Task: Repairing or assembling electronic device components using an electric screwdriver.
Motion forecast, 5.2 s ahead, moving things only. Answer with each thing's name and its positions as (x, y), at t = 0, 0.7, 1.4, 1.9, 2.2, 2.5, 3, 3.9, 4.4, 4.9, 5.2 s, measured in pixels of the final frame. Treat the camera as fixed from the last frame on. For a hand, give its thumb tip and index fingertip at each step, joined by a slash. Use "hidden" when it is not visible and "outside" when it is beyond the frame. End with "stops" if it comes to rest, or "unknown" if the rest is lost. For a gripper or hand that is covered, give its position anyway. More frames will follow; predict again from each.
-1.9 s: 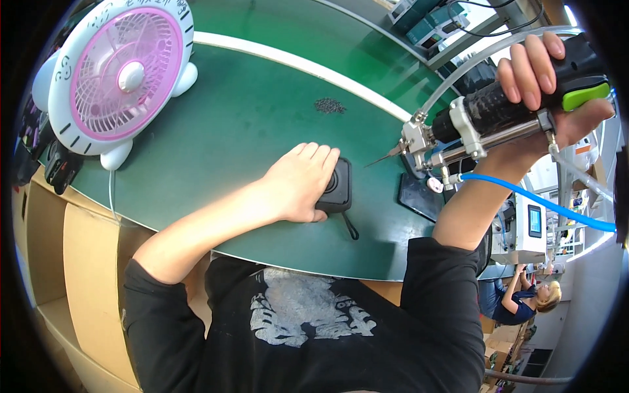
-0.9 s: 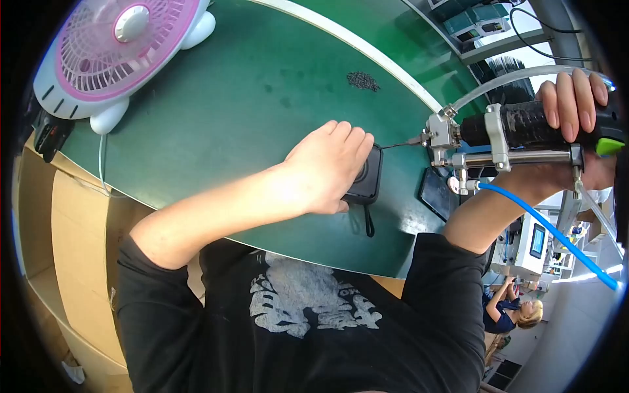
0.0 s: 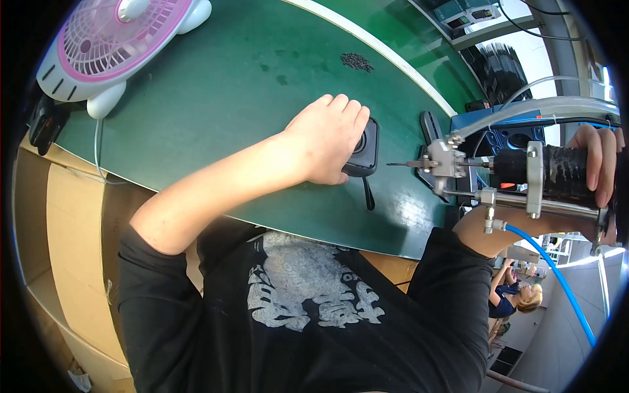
black electric screwdriver with green trigger: (555, 172) (501, 160) (529, 102) (486, 83) (550, 118) (552, 164) (513, 161) (584, 134) (567, 122) (544, 54) (542, 27)
small black speaker with strap: (359, 147) (360, 147) (358, 143) (363, 142) (364, 144) (362, 140) (361, 143) (362, 144) (317, 39) hidden hidden
left hand: (342, 169)/(355, 114) (342, 173)/(360, 114) (346, 175)/(346, 102) (352, 177)/(350, 103) (349, 174)/(349, 103) (349, 172)/(346, 101) (350, 175)/(345, 107) (351, 180)/(367, 109) (310, 71)/outside outside (383, 9)/outside

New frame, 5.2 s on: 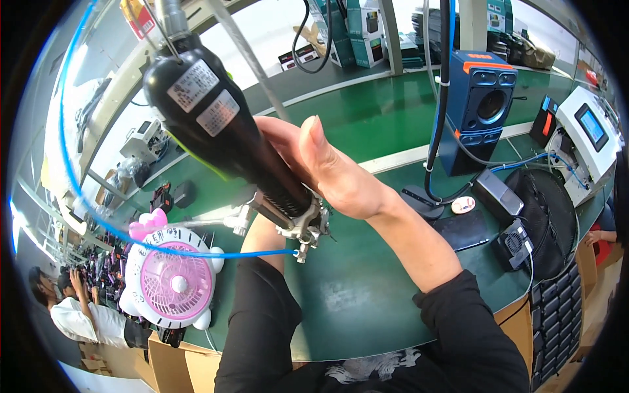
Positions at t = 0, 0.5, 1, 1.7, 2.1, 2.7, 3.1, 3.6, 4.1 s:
black electric screwdriver with green trigger: (241, 147) (247, 167) (311, 149) (333, 157) (334, 175) (329, 155) (331, 165) (325, 158) (331, 164)
left hand: (297, 159)/(279, 143) (263, 173)/(258, 161) (323, 221)/(307, 194) (334, 212)/(332, 189) (333, 210)/(334, 197) (338, 227)/(334, 179) (334, 223)/(337, 195) (335, 224)/(334, 192) (328, 217)/(336, 192)
right hand: (303, 117)/(232, 130) (280, 165)/(234, 148) (355, 103)/(227, 137) (393, 109)/(296, 138) (390, 176)/(294, 157) (378, 107)/(278, 135) (379, 112)/(271, 152) (375, 115)/(264, 141) (388, 112)/(269, 154)

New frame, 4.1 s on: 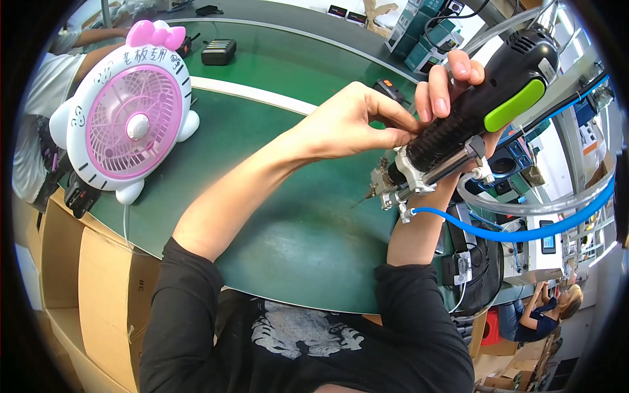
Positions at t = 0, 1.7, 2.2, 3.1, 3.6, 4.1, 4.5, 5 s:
black electric screwdriver with green trigger: (467, 116) hidden (368, 176) (423, 130) (438, 75) (451, 71) (435, 57) (454, 85)
small black speaker with strap: (219, 52) (219, 52) (219, 52) (219, 52) (219, 52) (272, 62) (276, 77) (287, 115)
left hand: (403, 147)/(416, 133) (299, 206)/(315, 175) (375, 331)/(394, 291) (281, 201)/(360, 244) (266, 132)/(277, 102) (270, 77)/(259, 51) (261, 74)/(260, 48) (276, 111)/(282, 87)

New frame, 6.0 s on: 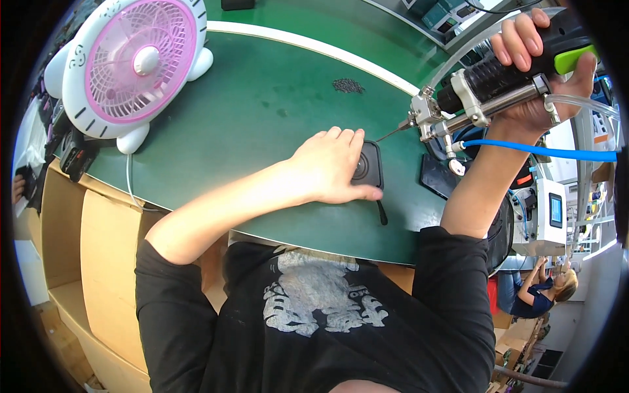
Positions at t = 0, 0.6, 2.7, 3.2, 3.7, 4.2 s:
black electric screwdriver with green trigger: (496, 77) (463, 91) (465, 86) (501, 88) (515, 92) (513, 97)
small black speaker with strap: (362, 167) (358, 169) (345, 167) (337, 164) (345, 168) (346, 169)
left hand: (367, 192)/(354, 134) (350, 194)/(353, 135) (352, 201)/(348, 139) (354, 162)/(354, 132) (351, 156)/(354, 147) (350, 160)/(349, 150)

